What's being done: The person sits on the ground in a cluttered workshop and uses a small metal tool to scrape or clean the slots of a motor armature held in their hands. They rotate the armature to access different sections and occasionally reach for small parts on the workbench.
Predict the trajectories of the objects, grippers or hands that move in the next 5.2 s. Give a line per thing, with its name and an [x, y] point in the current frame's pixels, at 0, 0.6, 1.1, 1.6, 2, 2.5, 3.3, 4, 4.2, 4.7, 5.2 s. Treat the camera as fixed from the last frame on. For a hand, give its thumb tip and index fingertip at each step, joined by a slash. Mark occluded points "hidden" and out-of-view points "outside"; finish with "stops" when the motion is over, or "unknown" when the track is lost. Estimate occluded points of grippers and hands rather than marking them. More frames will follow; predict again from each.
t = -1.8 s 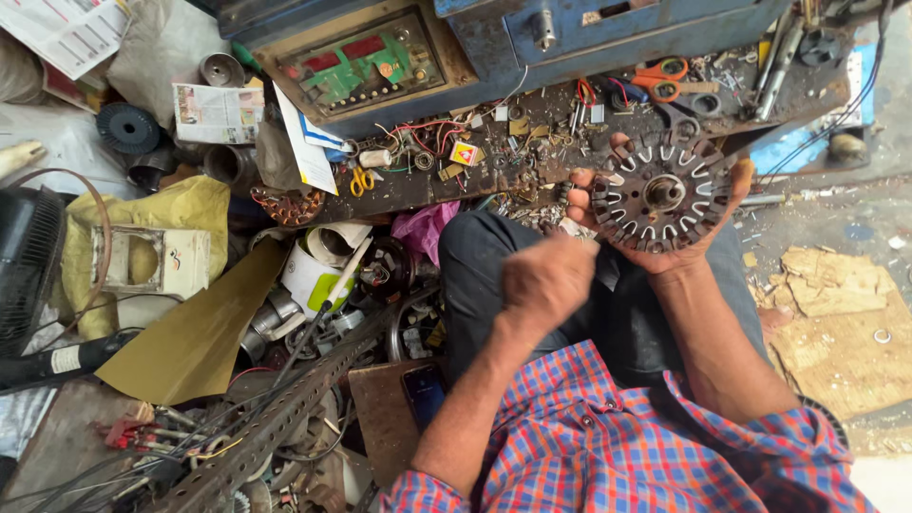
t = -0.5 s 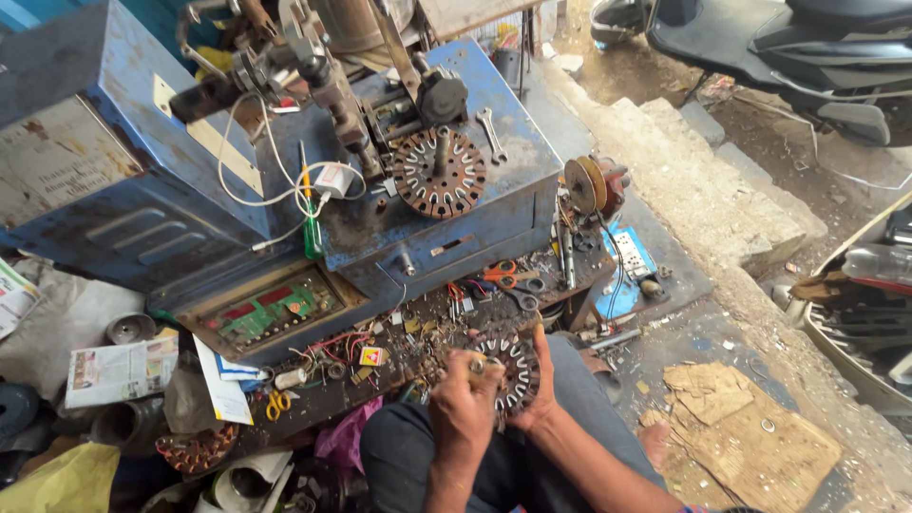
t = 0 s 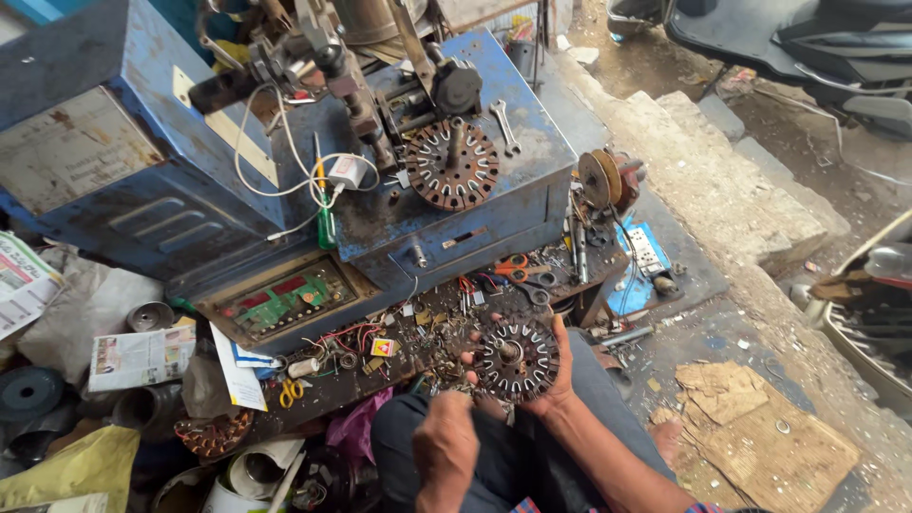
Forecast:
round slotted motor armature with shaft: [516, 359] [513, 361] [515, 362] [519, 363] [522, 359] [509, 365] [505, 350] [506, 353] [504, 353] [508, 360] [496, 371]
small thin metal scraping tool: [490, 377] [492, 400] [493, 402] [470, 391] [452, 382] [492, 348] [486, 378] [482, 400] [462, 386] [444, 380] [449, 388]
left hand: [471, 394]/[472, 396] [481, 406]/[478, 412] [478, 406]/[477, 412] [478, 409]/[480, 412] [455, 390]/[451, 397] [497, 348]/[489, 347] [478, 399]/[470, 419] [474, 395]/[465, 417] [473, 395]/[466, 416] [447, 385]/[443, 403] [449, 391]/[441, 410]
right hand: [562, 308]/[493, 310] [556, 310]/[489, 314] [557, 311]/[487, 314] [560, 307]/[492, 314] [561, 306]/[493, 311] [542, 307]/[481, 329] [548, 299]/[497, 296] [540, 315]/[487, 307] [538, 315]/[486, 306] [536, 318]/[483, 314] [526, 333]/[472, 326]

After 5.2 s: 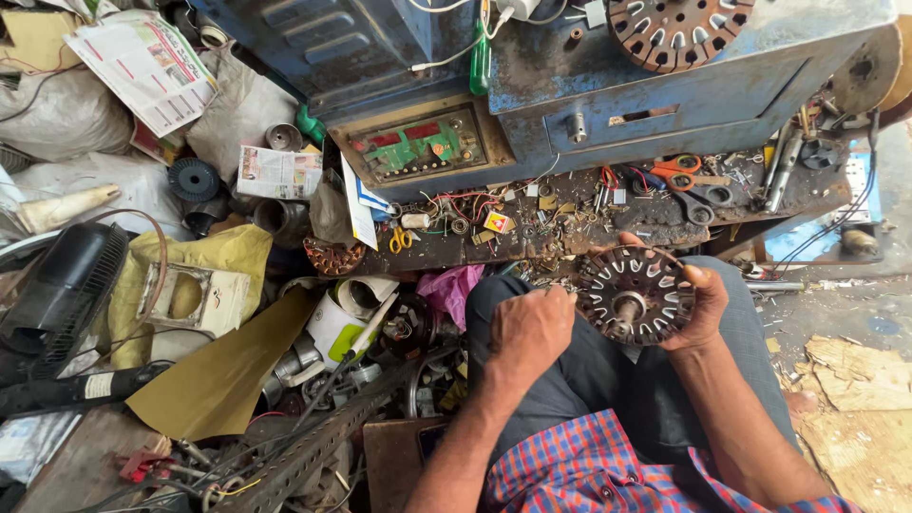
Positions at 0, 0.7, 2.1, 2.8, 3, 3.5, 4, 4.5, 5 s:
round slotted motor armature with shaft: [634, 295] [653, 281] [653, 268] [647, 274] [649, 281] [629, 300] [640, 296] [638, 306] [625, 307]
small thin metal scraping tool: [574, 294] [585, 280] [586, 293] [592, 291] [581, 284] [578, 282] [581, 292] [575, 306] [590, 304]
left hand: [575, 297]/[558, 311] [580, 278]/[572, 294] [578, 291]/[588, 304] [580, 286]/[583, 294] [568, 278]/[573, 282] [576, 281]/[565, 297] [567, 284]/[559, 293] [567, 296]/[564, 304] [579, 282]/[565, 292]
right hand: [694, 268]/[622, 238] [719, 252]/[652, 219] [716, 244]/[657, 215] [709, 251]/[647, 218] [712, 254]/[648, 222] [683, 280]/[614, 246] [706, 264]/[628, 232] [706, 274]/[623, 242] [670, 283]/[599, 259]

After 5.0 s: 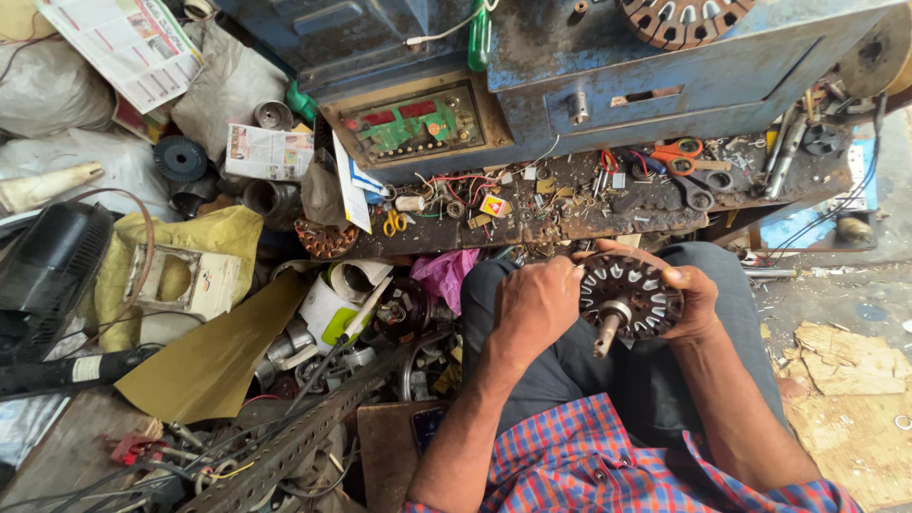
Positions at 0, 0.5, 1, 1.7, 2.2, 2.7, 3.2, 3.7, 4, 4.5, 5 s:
round slotted motor armature with shaft: [627, 296] [631, 295] [624, 289] [641, 277] [641, 285] [639, 285] [637, 282] [636, 284] [633, 289] [632, 277] [638, 268]
small thin metal scraping tool: [593, 294] [611, 292] [633, 290] [580, 271] [587, 271] [563, 264] [574, 270] [587, 276] [580, 274] [570, 270] [612, 290]
left hand: [580, 270]/[566, 280] [595, 314]/[590, 285] [637, 296]/[627, 281] [569, 278]/[570, 274] [575, 276]/[579, 278] [560, 269]/[560, 274] [558, 274]/[555, 278] [581, 289]/[583, 279] [578, 288]/[572, 296] [560, 279]/[560, 277] [607, 309]/[606, 313]
right hand: [673, 272]/[601, 247] [680, 250]/[599, 233] [688, 228]/[592, 236] [712, 234]/[629, 224] [701, 247]/[614, 234] [702, 239]/[625, 234] [697, 240]/[608, 231] [697, 237]/[617, 229] [685, 242]/[608, 236] [688, 233]/[615, 228] [698, 228]/[633, 219]

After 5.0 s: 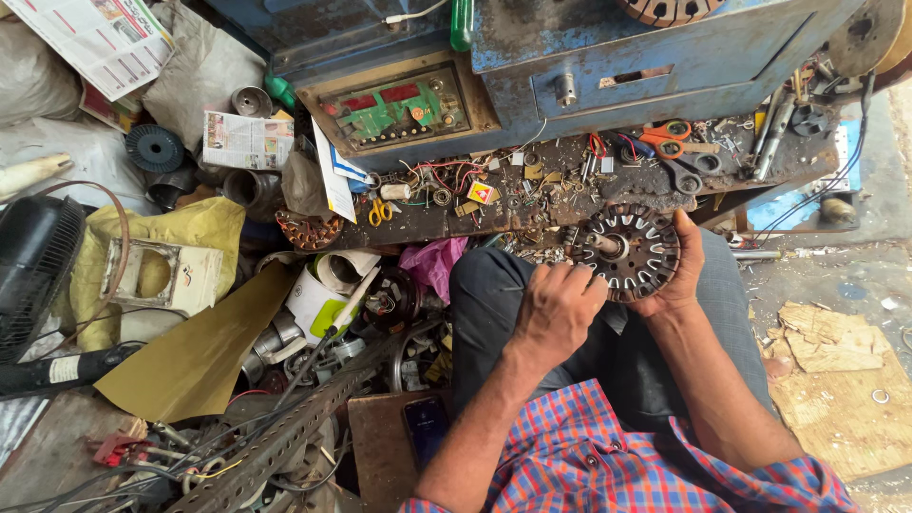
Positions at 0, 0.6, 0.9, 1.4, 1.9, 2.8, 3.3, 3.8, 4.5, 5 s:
round slotted motor armature with shaft: [624, 252] [628, 249] [626, 252] [627, 254] [627, 259] [625, 280] [622, 278] [628, 280] stops
small thin metal scraping tool: [598, 275] [586, 272] [573, 281] [577, 271] [581, 260] [621, 277] hidden hidden hidden hidden
left hand: [593, 295]/[592, 298] [583, 284]/[584, 284] [610, 290]/[605, 298] [602, 285]/[610, 274] [570, 264]/[572, 252] [602, 272]/[598, 272] [608, 265]/[605, 267] [614, 266]/[625, 266] [603, 272]/[602, 266] [608, 274]/[604, 268]
right hand: [684, 210]/[618, 203] [675, 210]/[622, 209] [672, 212]/[623, 209] [676, 215]/[622, 211] [686, 213]/[608, 203] [653, 241]/[587, 239] [659, 232]/[598, 234] [671, 236]/[605, 236] [686, 233]/[614, 228] [693, 234]/[613, 226]

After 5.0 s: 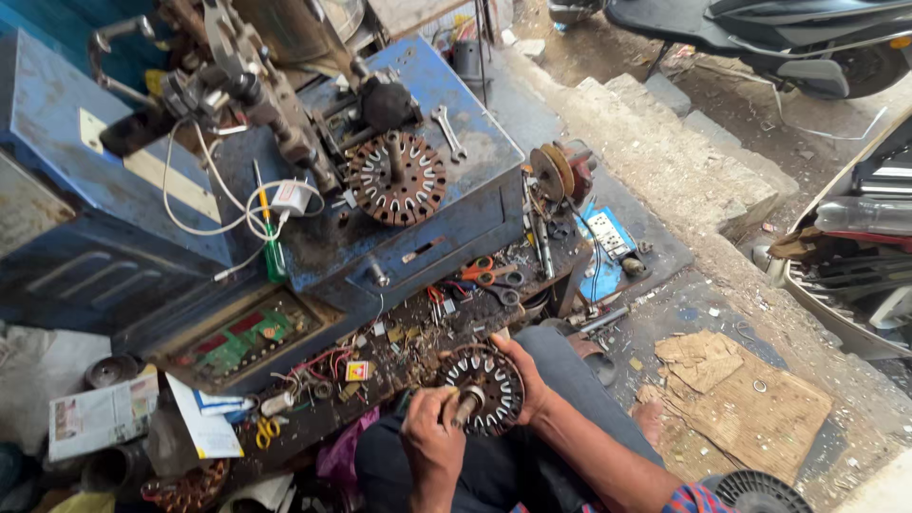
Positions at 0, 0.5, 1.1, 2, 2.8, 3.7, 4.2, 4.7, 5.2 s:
round slotted motor armature with shaft: [480, 390] [483, 385] [489, 372] [484, 387] [480, 386] [459, 406] [462, 406] [473, 406] [470, 407]
small thin metal scraping tool: hidden [462, 406] [455, 450] [415, 391] [434, 394] hidden hidden hidden hidden
left hand: [459, 398]/[453, 395] [465, 406]/[458, 406] [440, 437]/[446, 422] [418, 398]/[413, 385] [432, 399]/[435, 397] [403, 395]/[407, 384] [422, 399]/[426, 385] [451, 381]/[457, 366] [450, 382]/[456, 363]
right hand: [496, 336]/[444, 359] [504, 331]/[452, 349] [516, 324]/[467, 336] [506, 330]/[456, 346] [495, 333]/[450, 355] [471, 349]/[440, 377] stops

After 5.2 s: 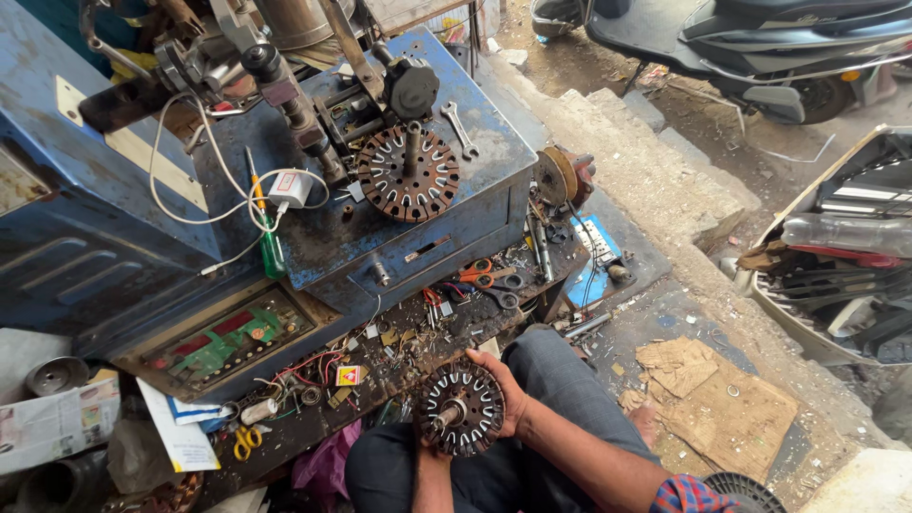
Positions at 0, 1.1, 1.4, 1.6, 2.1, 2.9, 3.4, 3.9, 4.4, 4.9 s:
round slotted motor armature with shaft: [460, 408] [472, 376] [471, 377] [471, 377] [475, 374] [483, 393] [479, 363] [497, 350] [494, 339] [489, 345]
left hand: [438, 382]/[443, 363] [432, 387]/[436, 376] [433, 387]/[437, 375] [433, 386]/[439, 377] [436, 385]/[441, 374] [443, 409]/[448, 407] [450, 412]/[446, 415] [450, 392]/[450, 388] [446, 379]/[449, 379] [453, 404]/[451, 399]
right hand: [470, 349]/[433, 376] [500, 325]/[451, 340] [498, 324]/[451, 342] [498, 325]/[451, 342] [500, 323]/[453, 339] [499, 344]/[465, 349] [508, 328]/[460, 338] [529, 308]/[491, 309] [525, 295]/[480, 299] [515, 303]/[472, 312]

